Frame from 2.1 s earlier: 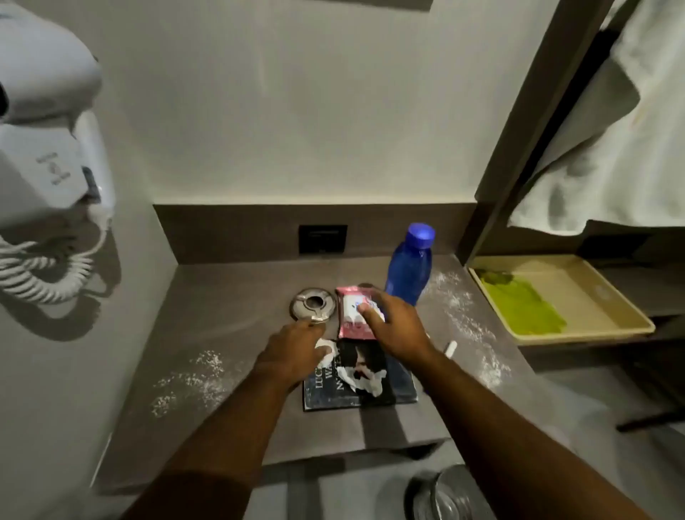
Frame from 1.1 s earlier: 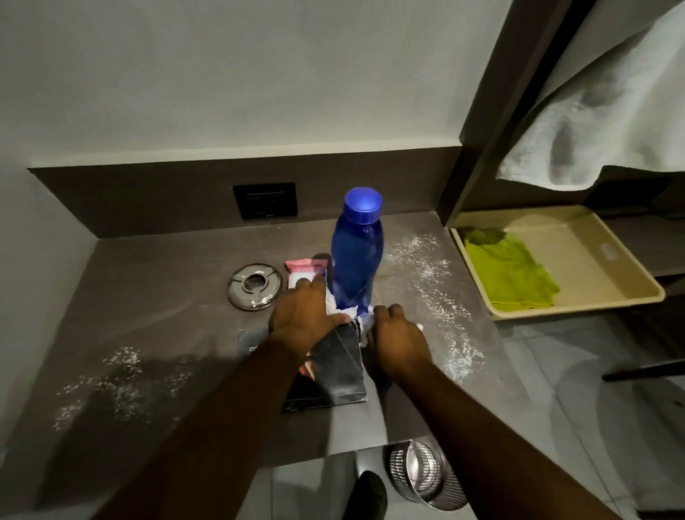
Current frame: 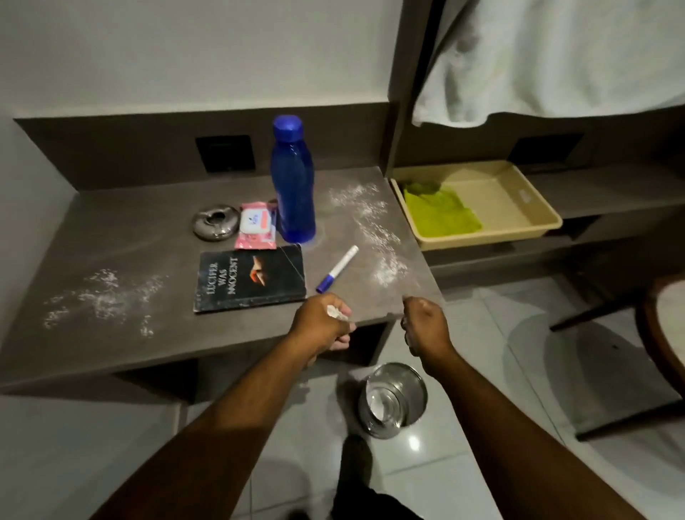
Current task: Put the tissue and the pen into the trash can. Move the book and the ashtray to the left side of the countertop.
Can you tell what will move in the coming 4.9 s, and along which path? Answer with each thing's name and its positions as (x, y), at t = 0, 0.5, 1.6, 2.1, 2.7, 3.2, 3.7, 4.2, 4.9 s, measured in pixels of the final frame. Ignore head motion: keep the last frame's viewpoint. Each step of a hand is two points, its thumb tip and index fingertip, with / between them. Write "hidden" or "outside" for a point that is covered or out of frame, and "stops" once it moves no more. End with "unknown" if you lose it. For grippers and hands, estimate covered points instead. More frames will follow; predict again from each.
crumpled white tissue: (337, 313) (395, 399) (390, 406) (390, 406) (390, 406) hidden hidden hidden hidden
black paperback book: (252, 278) (252, 278) (252, 278) (252, 278) (245, 281) (211, 309) (102, 223) (96, 215) (82, 212)
left hand: (352, 328)/(349, 317) (413, 372)/(408, 380) (376, 348)/(355, 358) (155, 253)/(189, 275) (199, 261)/(224, 294) (159, 296)/(193, 320) (60, 242)/(77, 244) (79, 236)/(79, 225) (85, 233)/(94, 229)
right hand: (407, 297)/(409, 317) (430, 356)/(428, 380) (428, 313)/(408, 328) (307, 207)/(292, 240) (264, 265)/(281, 257) (238, 290)/(241, 284) (128, 215)/(129, 202) (117, 240)/(120, 227) (111, 207)/(125, 207)

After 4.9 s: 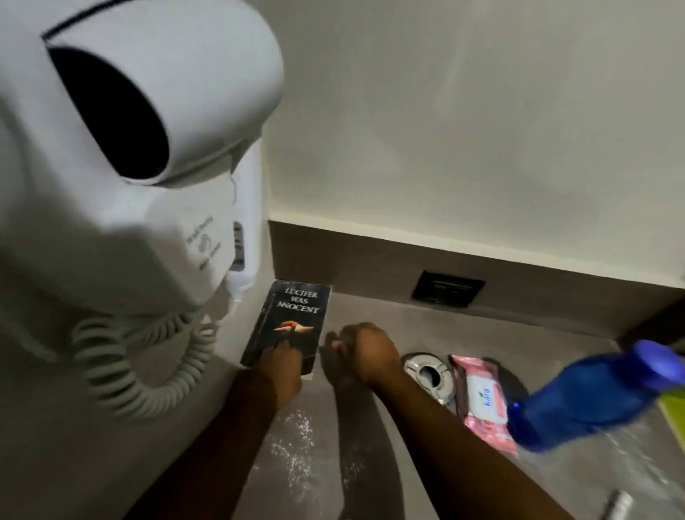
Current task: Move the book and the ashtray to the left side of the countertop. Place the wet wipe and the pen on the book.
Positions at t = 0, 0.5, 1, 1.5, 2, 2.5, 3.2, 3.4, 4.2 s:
round metal ashtray: (429, 378) (417, 369) (352, 309) stops
pink wet wipes pack: (484, 402) (484, 402) (484, 402) (488, 396) (486, 404) (436, 385) (287, 307) (288, 305) (278, 328)
white marker pen with blue cap: (618, 507) (618, 507) (618, 507) (618, 507) outside (490, 461) (319, 323) (312, 319) (303, 333)
left hand: (296, 362)/(298, 350) (402, 365)/(399, 363) (333, 309)/(334, 312) (415, 361)/(404, 355) (520, 404)/(484, 373) (460, 383)/(432, 353) (296, 311)/(278, 306) (295, 308)/(279, 310) (496, 391)/(465, 341)
right hand: (337, 346)/(343, 342) (433, 377)/(437, 376) (369, 318)/(372, 315) (468, 389)/(468, 386) outside (480, 465)/(490, 473) (310, 325)/(319, 327) (308, 324)/(314, 326) (575, 280)/(590, 298)

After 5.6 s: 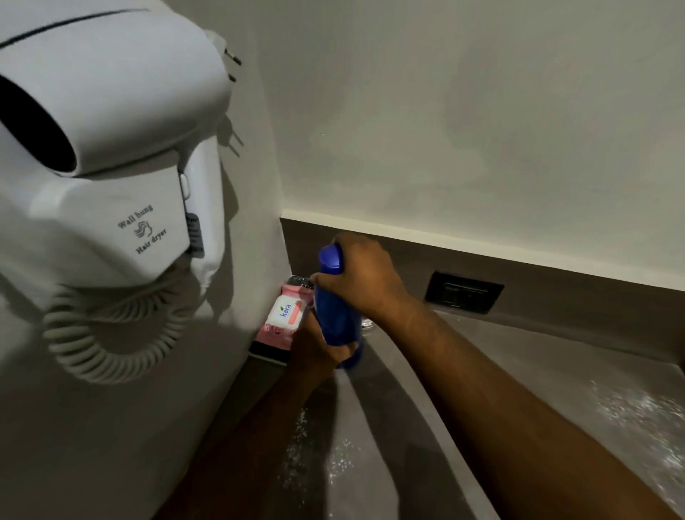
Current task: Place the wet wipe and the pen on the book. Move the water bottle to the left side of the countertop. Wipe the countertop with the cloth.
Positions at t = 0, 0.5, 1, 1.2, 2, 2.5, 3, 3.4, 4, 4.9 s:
yellow-green cloth: outside outside outside outside outside outside (484, 479) (475, 484) outside outside
left hand: (357, 347)/(322, 309) (370, 416)/(350, 382) outside/(493, 449) outside/(641, 488) outside outside (476, 454)/(446, 430) (421, 421)/(405, 398) (469, 405)/(448, 369) (473, 409)/(446, 369)
right hand: (313, 278)/(328, 255) (419, 367)/(442, 357) outside outside outside outside (540, 466)/(559, 455) (432, 466)/(454, 422) outside/(670, 511) outside

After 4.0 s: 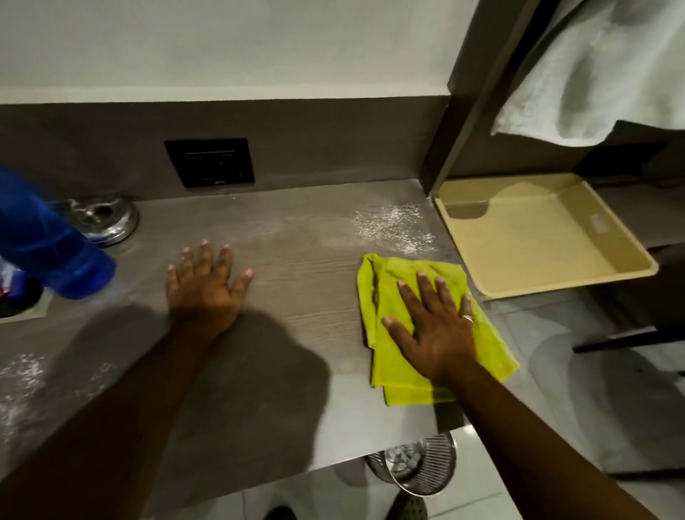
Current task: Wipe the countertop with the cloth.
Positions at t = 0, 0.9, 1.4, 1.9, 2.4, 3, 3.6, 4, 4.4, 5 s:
yellow-green cloth: (428, 329) (406, 382) (398, 334) (481, 360) (379, 337) (319, 232) (408, 214) (431, 295) (432, 312) (404, 214)
left hand: (246, 272)/(225, 248) (249, 273)/(223, 249) (251, 273)/(224, 246) (254, 278)/(224, 246) (255, 274)/(225, 243) (250, 263)/(226, 240) (249, 255)/(222, 224) (254, 259)/(226, 230) (302, 274)/(269, 238) (305, 275)/(270, 239)
right hand: (390, 319)/(404, 282) (383, 378)/(382, 341) (364, 332)/(373, 300) (460, 353)/(465, 320) (332, 329)/(335, 294) (272, 225)/(279, 197) (381, 205)/(382, 186) (408, 284)/(404, 257) (409, 299)/(412, 264) (375, 200)/(386, 181)

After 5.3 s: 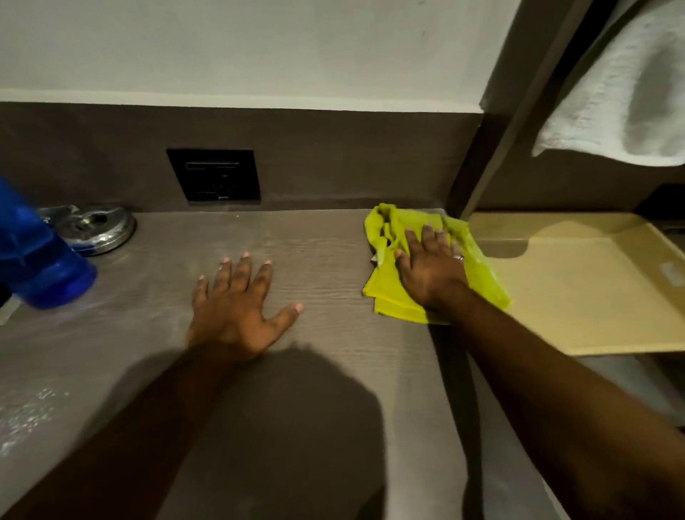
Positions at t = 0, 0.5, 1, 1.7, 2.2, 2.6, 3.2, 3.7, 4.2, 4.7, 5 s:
yellow-green cloth: (430, 264) (447, 333) (417, 244) (414, 345) (411, 417) (410, 403) (204, 263) (274, 257) (194, 277) (162, 396) (164, 389)
left hand: (298, 303)/(268, 257) (296, 303)/(265, 258) (296, 305)/(266, 262) (300, 301)/(268, 258) (258, 336)/(229, 287) (499, 399)/(454, 337) (258, 251)/(227, 219) (318, 257)/(304, 218) (251, 275)/(232, 238) (229, 403)/(205, 327) (221, 395)/(202, 320)
right hand: (400, 251)/(412, 229) (408, 314)/(429, 279) (385, 225)/(407, 211) (375, 331)/(390, 293) (423, 379)/(443, 320) (532, 408)/(526, 362) (356, 289)/(375, 264) (355, 294)/(372, 263) (357, 294)/(376, 265) (295, 347)/(311, 311) (272, 354)/(294, 323)

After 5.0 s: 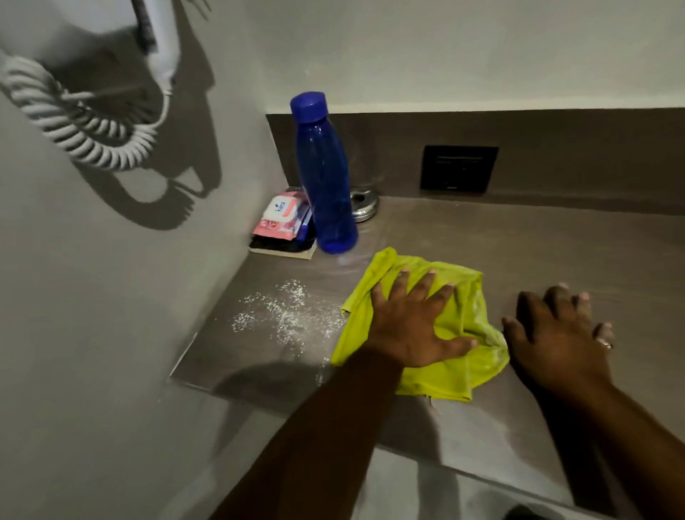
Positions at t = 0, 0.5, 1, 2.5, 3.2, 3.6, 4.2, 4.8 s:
yellow-green cloth: (421, 325) (303, 314) (242, 337) (464, 403) (254, 335) (241, 332) (256, 309) (244, 361)
left hand: (475, 339)/(449, 280) (346, 323)/(335, 274) (272, 350)/(268, 302) (530, 447)/(501, 354) (297, 339)/(282, 292) (274, 344)/(271, 298) (285, 322)/(281, 270) (285, 393)/(271, 338)
right hand: (509, 321)/(526, 301) (425, 309)/(440, 283) (417, 309)/(433, 283) (620, 361)/(636, 327) (402, 313)/(420, 282) stops

